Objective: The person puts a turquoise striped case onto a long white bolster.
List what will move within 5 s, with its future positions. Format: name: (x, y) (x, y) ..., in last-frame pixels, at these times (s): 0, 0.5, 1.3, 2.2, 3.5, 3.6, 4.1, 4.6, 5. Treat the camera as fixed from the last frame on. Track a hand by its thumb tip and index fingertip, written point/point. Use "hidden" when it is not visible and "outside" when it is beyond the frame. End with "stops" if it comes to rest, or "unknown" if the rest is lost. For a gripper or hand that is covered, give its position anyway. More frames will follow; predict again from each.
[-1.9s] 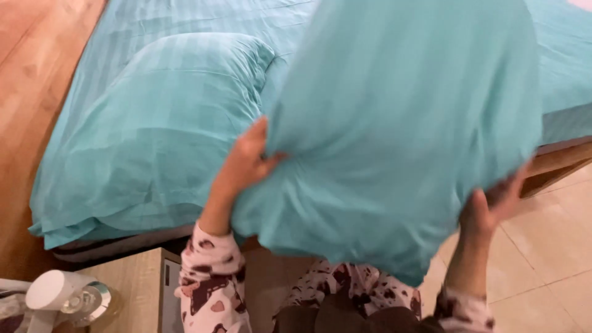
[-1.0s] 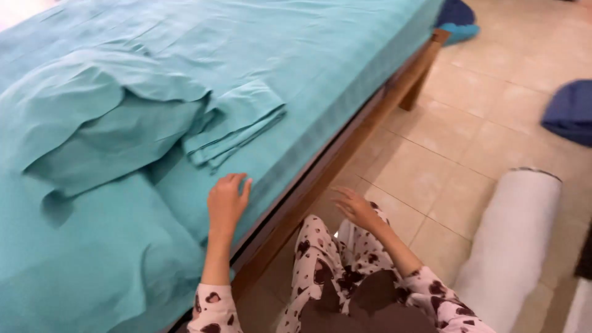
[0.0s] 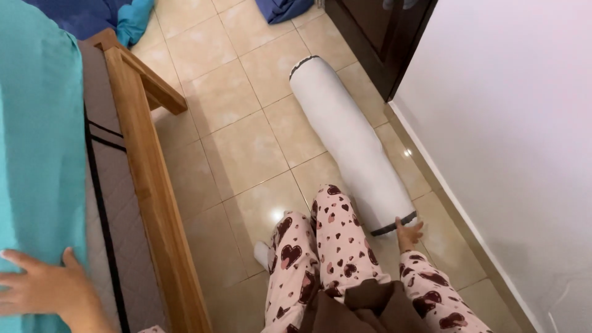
long white bolster: (352, 146) (346, 142) (347, 173) (408, 251) (433, 313) (437, 309) (428, 324) stops
turquoise striped bolster case: (230, 140) (230, 140) (230, 140) (230, 140) (230, 140) (230, 140) (237, 133) (517, 189) (484, 239)
left hand: (68, 265)/(13, 269) (41, 279)/outside (369, 234)/(377, 209) (242, 214)/(246, 198) (416, 249)/(413, 245) (418, 248)/(418, 243) (281, 124)/(281, 121) (482, 160)/(490, 163) (472, 218)/(475, 229)
right hand: (396, 218)/(425, 221) (370, 221)/(397, 197) (386, 199)/(389, 205) (435, 233)/(455, 246) (457, 266)/(464, 256) (442, 223)/(445, 210) (400, 201)/(407, 187) (478, 245)/(531, 213) (476, 249)/(477, 245)

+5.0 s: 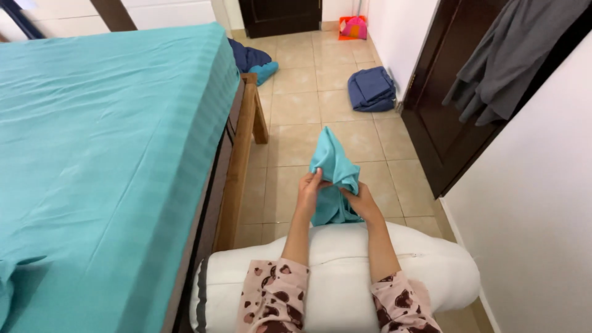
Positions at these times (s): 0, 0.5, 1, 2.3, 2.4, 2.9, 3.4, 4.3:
turquoise striped bolster case: (334, 178) (352, 169) (342, 178) (342, 188) (346, 186) (372, 180) (368, 190) (343, 190)
left hand: (319, 170)/(328, 174) (263, 166)/(277, 152) (295, 175)/(296, 165) (328, 196)/(316, 172) (320, 187)/(319, 173) (333, 178)/(339, 163) (354, 199)/(346, 183) (323, 184)/(323, 177)
right hand: (343, 186)/(343, 182) (368, 172)/(360, 169) (394, 161)/(367, 160) (375, 175)/(375, 167) (378, 172)/(377, 165) (403, 172)/(411, 166) (400, 173)/(401, 170) (370, 180)/(369, 173)

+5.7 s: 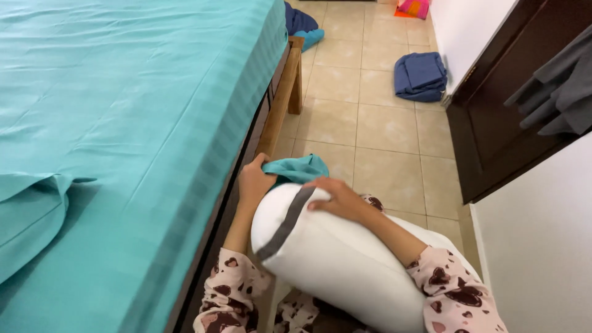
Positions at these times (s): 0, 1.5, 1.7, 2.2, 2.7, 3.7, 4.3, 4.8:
long white bolster: (365, 268) (375, 263) (372, 263) (368, 264) (368, 272) (374, 259) (383, 269) (384, 267)
turquoise striped bolster case: (298, 168) (294, 166) (294, 166) (291, 176) (275, 200) (316, 179) (317, 197) (315, 196)
left hand: (274, 165)/(268, 162) (324, 180)/(314, 159) (293, 191)/(289, 173) (261, 219)/(254, 207) (249, 244)/(244, 234) (287, 213)/(284, 209) (324, 239)/(329, 221) (344, 244)/(326, 230)
right hand: (310, 209)/(304, 188) (316, 148)/(312, 134) (322, 154)/(320, 143) (334, 165)/(332, 162) (321, 187)/(320, 186) (341, 185)/(356, 164) (341, 186)/(346, 172) (344, 191)/(345, 181)

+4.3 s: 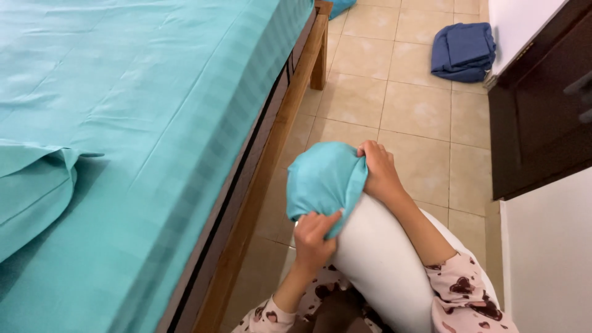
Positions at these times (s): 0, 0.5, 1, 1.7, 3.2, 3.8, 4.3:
long white bolster: (388, 259) (390, 259) (395, 257) (383, 254) (391, 280) (392, 274) (389, 279)
turquoise striped bolster case: (326, 180) (324, 180) (331, 173) (309, 182) (317, 172) (306, 184) (307, 197)
left hand: (328, 224)/(335, 207) (349, 232)/(331, 215) (329, 202)/(310, 177) (332, 215)/(313, 206) (339, 182)/(334, 184) (344, 196)/(341, 195) (318, 177)/(318, 174)
right hand: (353, 170)/(360, 156) (354, 177)/(357, 166) (349, 223)/(346, 220) (364, 169)/(366, 150) (346, 221)/(363, 222) (347, 188)/(337, 176) (337, 202)/(336, 195)

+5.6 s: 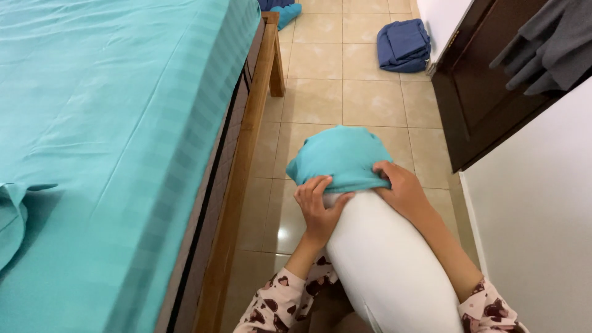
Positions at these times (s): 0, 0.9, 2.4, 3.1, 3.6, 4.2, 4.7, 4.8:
long white bolster: (384, 254) (386, 255) (374, 249) (374, 252) (378, 258) (384, 271) (390, 301) (391, 289)
turquoise striped bolster case: (339, 160) (325, 164) (324, 173) (313, 182) (321, 173) (317, 179) (281, 204) (289, 204)
left hand: (347, 193)/(328, 177) (346, 189)/(345, 182) (295, 218)/(294, 209) (285, 223)/(284, 219) (351, 217)/(322, 183) (314, 231)/(303, 208) (326, 173)/(311, 163) (325, 190)/(309, 185)
right hand: (370, 191)/(381, 182) (344, 185)/(366, 135) (379, 167)/(376, 160) (359, 182)/(356, 172) (361, 178)/(357, 174) (337, 208)/(337, 183) (316, 227)/(314, 199) (356, 211)/(347, 189)

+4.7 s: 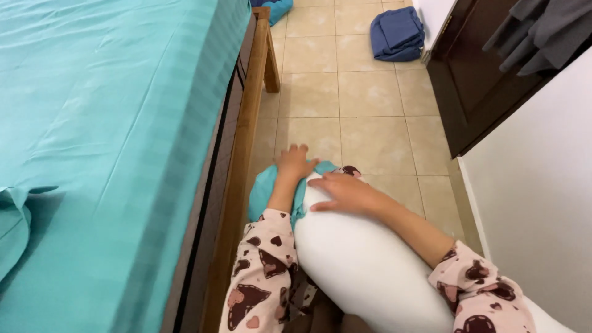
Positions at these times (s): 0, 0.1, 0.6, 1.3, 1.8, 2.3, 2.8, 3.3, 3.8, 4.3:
long white bolster: (388, 277) (390, 269) (398, 271) (386, 261) (360, 257) (362, 255) (377, 251) (382, 242) (374, 243) (384, 247)
turquoise striped bolster case: (278, 192) (287, 193) (282, 193) (270, 198) (270, 194) (277, 203) (331, 165) (318, 175) (316, 171) (322, 182)
left hand: (320, 160)/(305, 152) (321, 177)/(305, 174) (311, 176)/(304, 168) (300, 185)/(292, 180) (277, 216)/(264, 209) (313, 225)/(308, 220) (327, 193)/(320, 179) (343, 211)/(342, 194) (321, 214)/(315, 210) (358, 230)/(351, 230)
right hand: (313, 211)/(309, 184) (350, 192)/(341, 173) (460, 227)/(461, 242) (451, 317)/(456, 315) (320, 187)/(310, 182) (323, 187)/(314, 184) (366, 216)/(369, 208) (371, 173)/(373, 165) (367, 188)/(352, 181) (373, 174)/(359, 167)

